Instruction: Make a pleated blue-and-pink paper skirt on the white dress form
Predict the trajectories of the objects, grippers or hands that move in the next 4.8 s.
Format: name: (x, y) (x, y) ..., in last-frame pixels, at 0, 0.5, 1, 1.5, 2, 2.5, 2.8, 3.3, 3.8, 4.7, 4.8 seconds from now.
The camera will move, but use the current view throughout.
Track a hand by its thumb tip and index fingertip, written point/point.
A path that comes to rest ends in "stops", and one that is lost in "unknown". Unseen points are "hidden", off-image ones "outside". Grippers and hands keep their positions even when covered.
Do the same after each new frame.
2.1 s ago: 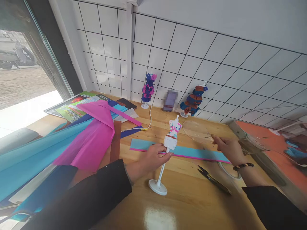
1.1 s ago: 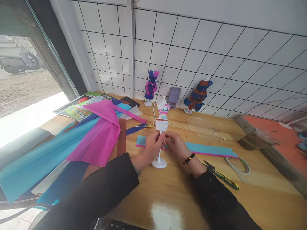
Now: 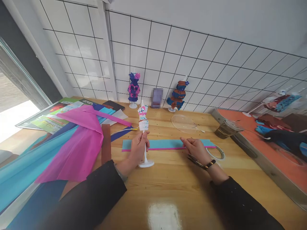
white miniature dress form: (143, 126) (145, 127) (149, 130) (156, 134) (156, 138) (156, 138) (157, 138) (164, 143) (163, 143) (157, 133) (156, 132)
white tape roll: (215, 152) (214, 156) (227, 159) (206, 148) (181, 154) (180, 155) (185, 154) (204, 168) (204, 193) (185, 178) (185, 178)
left hand: (146, 133)/(150, 135) (147, 133)/(150, 136) (151, 134)/(152, 141) (160, 143)/(158, 146) (165, 150)/(160, 149) (164, 152)/(159, 148) (164, 155)/(160, 148) (167, 165)/(163, 155) (164, 163)/(162, 154) (159, 143)/(156, 144) (159, 142)/(156, 145)
right hand: (181, 139)/(184, 149) (222, 155)/(217, 154) (226, 163)/(227, 168) (195, 155)/(196, 154) (171, 154)/(174, 156) (168, 156)/(172, 158) (174, 158)/(176, 159) (198, 173)/(189, 164) (199, 215)/(191, 207) (163, 162)/(166, 165) (167, 162)/(168, 164)

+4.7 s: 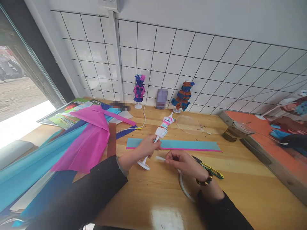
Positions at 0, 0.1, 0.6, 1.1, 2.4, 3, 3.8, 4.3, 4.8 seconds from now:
white miniature dress form: (161, 132) (159, 131) (173, 138) (170, 136) stops
left hand: (162, 141)/(159, 143) (163, 141)/(160, 143) (168, 144)/(165, 152) (169, 144)/(165, 148) (167, 143)/(166, 136) (169, 144)/(169, 138) (172, 144)/(170, 140) (169, 139)/(169, 142) (166, 137)/(163, 145)
right hand: (165, 160)/(169, 163) (169, 160)/(171, 162) (173, 148)/(173, 150) (178, 146)/(179, 142) (174, 146)/(173, 150) (173, 145)/(174, 149) (172, 144)/(174, 150) (172, 146)/(171, 148) (173, 147)/(170, 146)

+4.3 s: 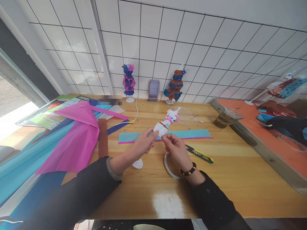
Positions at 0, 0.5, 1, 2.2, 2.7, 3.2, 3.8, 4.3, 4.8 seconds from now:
white miniature dress form: (161, 129) (161, 129) (160, 129) (164, 132) (165, 134) (167, 132) stops
left hand: (160, 131)/(160, 133) (157, 129)/(154, 137) (157, 129)/(155, 136) (157, 133)/(155, 145) (159, 132)/(161, 138) (161, 135)/(159, 138) (158, 140)/(162, 137) (155, 138)/(160, 138) (155, 136)/(160, 133)
right hand: (163, 137)/(163, 140) (164, 138)/(162, 138) (163, 139)/(161, 137) (164, 139)/(165, 132) (164, 143)/(163, 136) (164, 138)/(166, 137) (163, 138)/(163, 138) stops

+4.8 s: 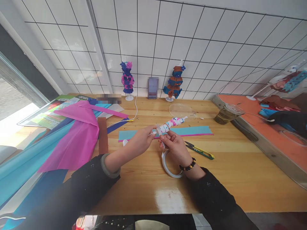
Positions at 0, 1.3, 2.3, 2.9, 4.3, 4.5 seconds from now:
white miniature dress form: (164, 129) (162, 127) (157, 121) (160, 125) (162, 133) (163, 132)
white tape roll: (172, 164) (168, 157) (171, 156) (172, 157) stops
left hand: (154, 134)/(160, 130) (158, 133)/(154, 128) (153, 123)/(145, 131) (156, 124)/(150, 132) (156, 128)/(159, 132) (155, 126)/(154, 125)
right hand: (161, 136)/(162, 136) (165, 136)/(164, 131) (159, 139)/(160, 145) (159, 136)/(164, 147) (162, 143)/(159, 137) (163, 140)/(160, 133)

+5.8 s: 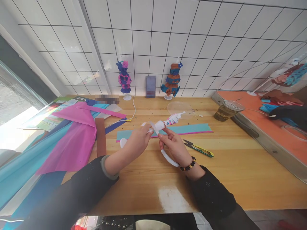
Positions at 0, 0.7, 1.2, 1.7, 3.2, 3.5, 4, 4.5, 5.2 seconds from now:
white tape roll: (170, 156) (169, 154) (172, 156) (171, 157) (168, 159) (167, 159) (166, 160) (162, 163) (150, 165)
left hand: (152, 132)/(153, 133) (155, 133)/(155, 132) (157, 133)/(158, 132) (153, 131)/(154, 129) (150, 126)/(151, 129) (152, 126)/(150, 129) (161, 153)/(170, 153) (155, 133)/(157, 128) (154, 137)/(157, 127)
right hand: (159, 134)/(157, 128) (158, 133)/(162, 130) (160, 135)/(159, 132) (158, 135)/(158, 128) (158, 136)/(159, 132) (157, 135)/(161, 135) (163, 131)/(162, 132) (158, 133)/(158, 135) (151, 149)/(151, 138)

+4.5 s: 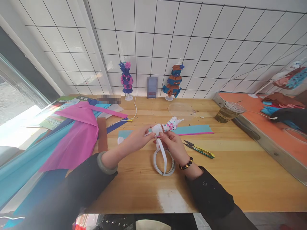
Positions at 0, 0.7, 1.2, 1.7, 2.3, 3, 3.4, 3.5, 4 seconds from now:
white miniature dress form: (158, 129) (157, 129) (157, 131) (159, 132) (160, 132) (162, 135) stops
white tape roll: (164, 162) (151, 165) stops
black-and-yellow thread snips: (200, 149) (200, 149) (192, 149) (171, 147) (169, 145) stops
left hand: (156, 133)/(159, 128) (155, 137)/(158, 127) (154, 140)/(158, 127) (155, 142)/(160, 128) (157, 142)/(161, 128) stops
right hand: (160, 133)/(159, 135) (153, 149)/(152, 138) (198, 154)/(193, 150) (171, 147)/(171, 151) (170, 146)/(169, 147) (168, 145)/(170, 143) (168, 145)/(171, 143) (168, 145)/(170, 143) (168, 147)/(166, 146)

